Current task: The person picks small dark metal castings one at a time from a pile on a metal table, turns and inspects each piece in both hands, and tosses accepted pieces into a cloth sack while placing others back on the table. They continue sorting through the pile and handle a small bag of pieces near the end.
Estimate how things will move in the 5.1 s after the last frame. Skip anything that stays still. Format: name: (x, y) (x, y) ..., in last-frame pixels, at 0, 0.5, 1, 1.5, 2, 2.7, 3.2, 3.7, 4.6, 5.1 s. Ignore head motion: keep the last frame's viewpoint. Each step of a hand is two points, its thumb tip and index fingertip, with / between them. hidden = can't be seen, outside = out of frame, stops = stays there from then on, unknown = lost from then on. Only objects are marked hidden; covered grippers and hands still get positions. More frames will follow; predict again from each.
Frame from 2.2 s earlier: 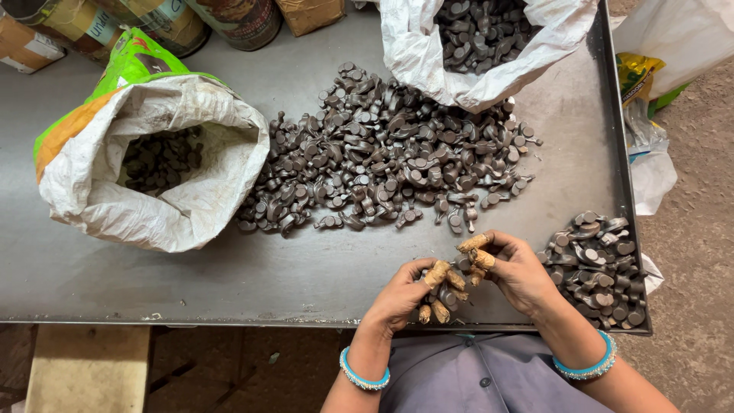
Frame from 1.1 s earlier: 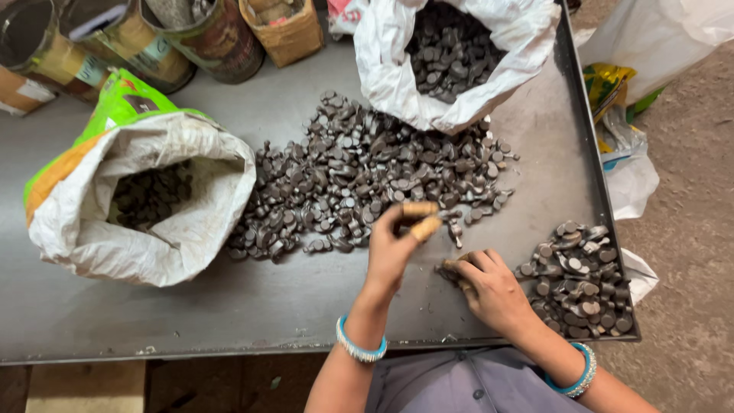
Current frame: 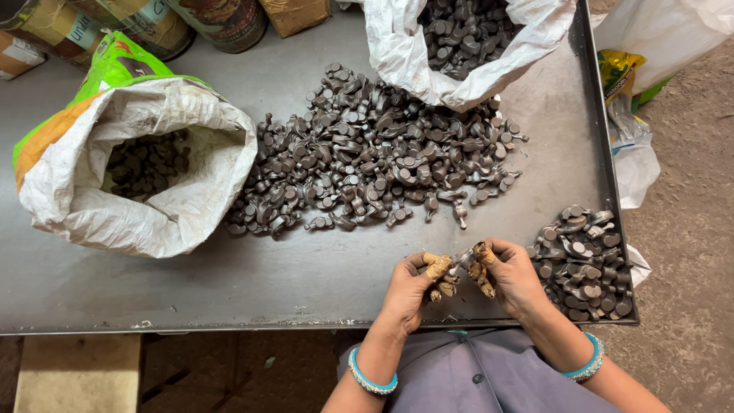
small dark metal casting: (460, 213) (462, 210) (469, 239) (467, 254) hidden hidden hidden hidden hidden hidden
small dark metal casting: hidden hidden hidden (449, 221) (442, 220) (472, 245) (425, 266) (386, 266) hidden hidden
small dark metal casting: hidden hidden hidden (423, 212) (423, 212) (423, 212) (423, 212) (430, 220) (432, 254) hidden
left hand: (444, 262)/(445, 264) (433, 235)/(427, 217) (422, 225)/(418, 192) (439, 249)/(435, 236) (269, 214)/(267, 207) (379, 236)/(382, 230) (404, 243)/(426, 248) (410, 257)/(401, 244) (413, 248)/(422, 252) (353, 217)/(332, 190)
right hand: (484, 249)/(475, 254) (459, 227)/(468, 196) (467, 250)/(487, 226) (470, 265)/(491, 230) (464, 239)/(447, 220) (491, 243)/(469, 233) (440, 255)/(435, 235) (433, 217)/(430, 205) (442, 248)/(440, 238) (413, 223)/(395, 204)

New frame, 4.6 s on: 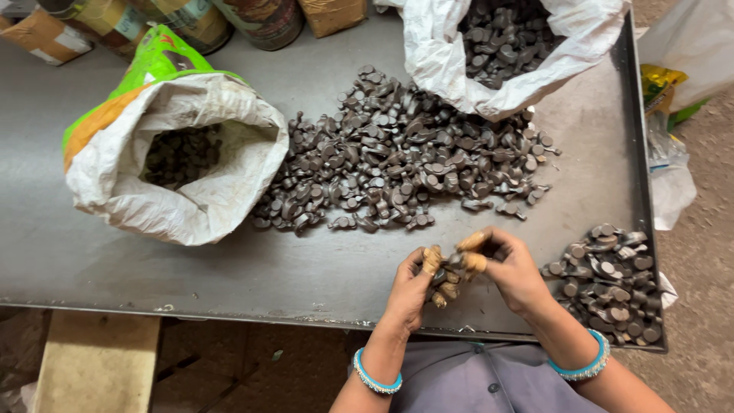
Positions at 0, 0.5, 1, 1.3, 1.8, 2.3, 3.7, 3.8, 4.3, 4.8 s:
small dark metal casting: hidden (419, 224) (477, 260) (487, 268) (480, 263) hidden hidden hidden hidden hidden
handful of dark metal castings: hidden hidden hidden hidden hidden hidden (436, 288) (417, 283) (397, 270) (446, 296)
small dark metal casting: hidden hidden hidden hidden hidden hidden hidden (470, 270) (486, 261) (484, 264)
small dark metal casting: hidden hidden hidden hidden (403, 245) (403, 245) (403, 245) (403, 245) (420, 248) (452, 248)
left hand: (435, 255)/(443, 260) (377, 220)/(357, 191) (391, 242)/(385, 227) (410, 254)/(406, 243) (461, 268)/(458, 259) (345, 231)/(345, 230) (430, 252)/(453, 260) (420, 256)/(431, 254) (420, 260)/(416, 242) (468, 275)/(469, 278)
right hand: (465, 257)/(463, 247) (436, 230)/(420, 209) (490, 263)/(486, 245) (505, 276)/(495, 253) (494, 281)/(498, 251) (500, 264)/(491, 242) (491, 261)/(481, 244) (483, 276)/(466, 254) (507, 261)/(501, 242) (499, 267)/(488, 248)

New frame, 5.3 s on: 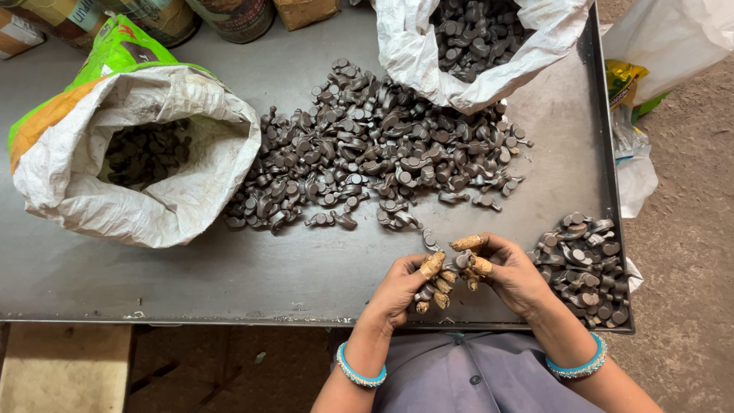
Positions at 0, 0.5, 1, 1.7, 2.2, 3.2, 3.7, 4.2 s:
handful of dark metal castings: (427, 291) (403, 281) (377, 274) (419, 285) (403, 281) (407, 284) (411, 286) (447, 268)
small dark metal casting: (430, 240) (431, 241) (444, 242) (444, 267) hidden hidden hidden hidden
small dark metal casting: (453, 197) (453, 197) (453, 197) (453, 197) (447, 211) (455, 231) (479, 243) (491, 240)
left hand: (437, 262)/(446, 267) (396, 244)/(420, 256) (364, 239)/(388, 249) (414, 250)/(432, 250) (395, 246)/(421, 253) (397, 253)/(422, 259) (406, 255)/(428, 260) (440, 226)/(471, 240)
right hand: (473, 262)/(462, 248) (441, 260)/(444, 237) (448, 251)/(454, 230) (457, 257)/(445, 249) (454, 224)/(454, 212) (458, 241)/(470, 219) (490, 243)/(469, 242) (496, 235)/(501, 217)

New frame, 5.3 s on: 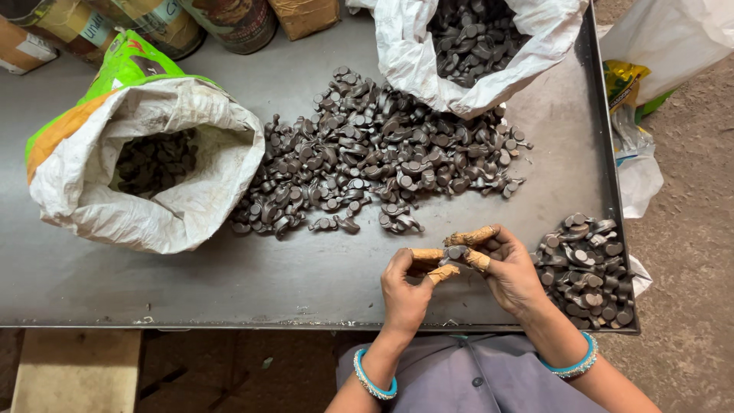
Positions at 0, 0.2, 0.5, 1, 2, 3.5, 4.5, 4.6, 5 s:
left hand: (439, 270)/(432, 259) (436, 271)/(433, 259) (436, 268)/(431, 261) (333, 225)/(320, 198) (409, 259)/(396, 232) (262, 238)/(242, 226) (427, 262)/(423, 245) (441, 266)/(431, 248) (339, 238)/(335, 227)
right hand: (472, 253)/(475, 235) (471, 256)/(472, 237) (460, 260)/(461, 247) (411, 228)/(406, 207) (474, 260)/(469, 243) (448, 246)/(432, 220) (501, 252)/(479, 242) (490, 257)/(471, 249) (469, 262)/(456, 235)

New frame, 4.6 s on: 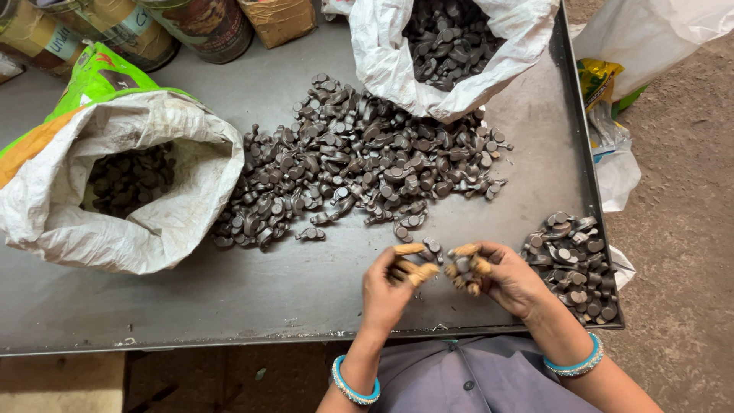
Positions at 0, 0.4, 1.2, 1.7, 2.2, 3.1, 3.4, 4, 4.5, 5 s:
green and white woven sack: (120, 173) (120, 173) (120, 173) (120, 173) (120, 173) (120, 173) (120, 173) (120, 173) (120, 173) (90, 165)
small dark metal casting: hidden hidden (445, 269) (463, 258) (436, 283) hidden hidden hidden hidden hidden
left hand: (428, 271)/(416, 254) (323, 248)/(319, 237) (391, 251)/(381, 231) (396, 260)/(392, 240) (430, 277)/(424, 270) (399, 258)/(399, 240) (400, 263)/(400, 252) (408, 259)/(403, 248) (318, 246)/(310, 239) (239, 233)/(186, 204)
right hand: (476, 260)/(457, 252) (455, 266)/(440, 239) (468, 274)/(458, 251) (479, 256)/(456, 250) (448, 280)/(442, 264) (437, 268)/(435, 247) (439, 266)/(432, 249) (437, 241)/(431, 240) (360, 256)/(356, 233) (257, 184)/(229, 172)

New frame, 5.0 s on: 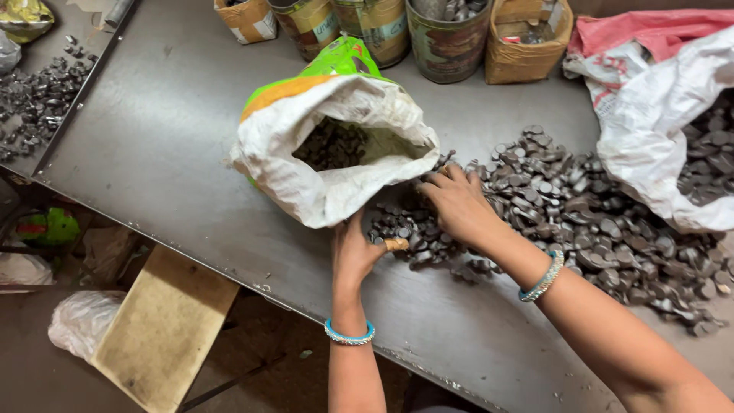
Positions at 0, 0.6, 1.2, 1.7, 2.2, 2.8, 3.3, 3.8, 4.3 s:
heap of dark metal castings: (419, 229) (456, 289) (633, 367) (668, 374) stops
small dark metal casting: hidden hidden hidden hidden (638, 349) (617, 381) (613, 381) hidden hidden
left hand: (405, 245)/(370, 198) (456, 323)/(415, 247) (565, 366)/(546, 290) (558, 365)/(547, 321) (576, 378)/(566, 340) (604, 380)/(609, 364) (597, 383)/(600, 365) (472, 292)/(467, 276) (576, 362)/(574, 328)
right hand: (439, 207)/(418, 186) (442, 281)/(428, 246) (667, 402)/(672, 354) (647, 378)/(661, 346) (641, 363)/(652, 343) (639, 392)/(629, 366) (633, 404)/(624, 372) (629, 384)/(643, 359) (634, 379)/(640, 349)

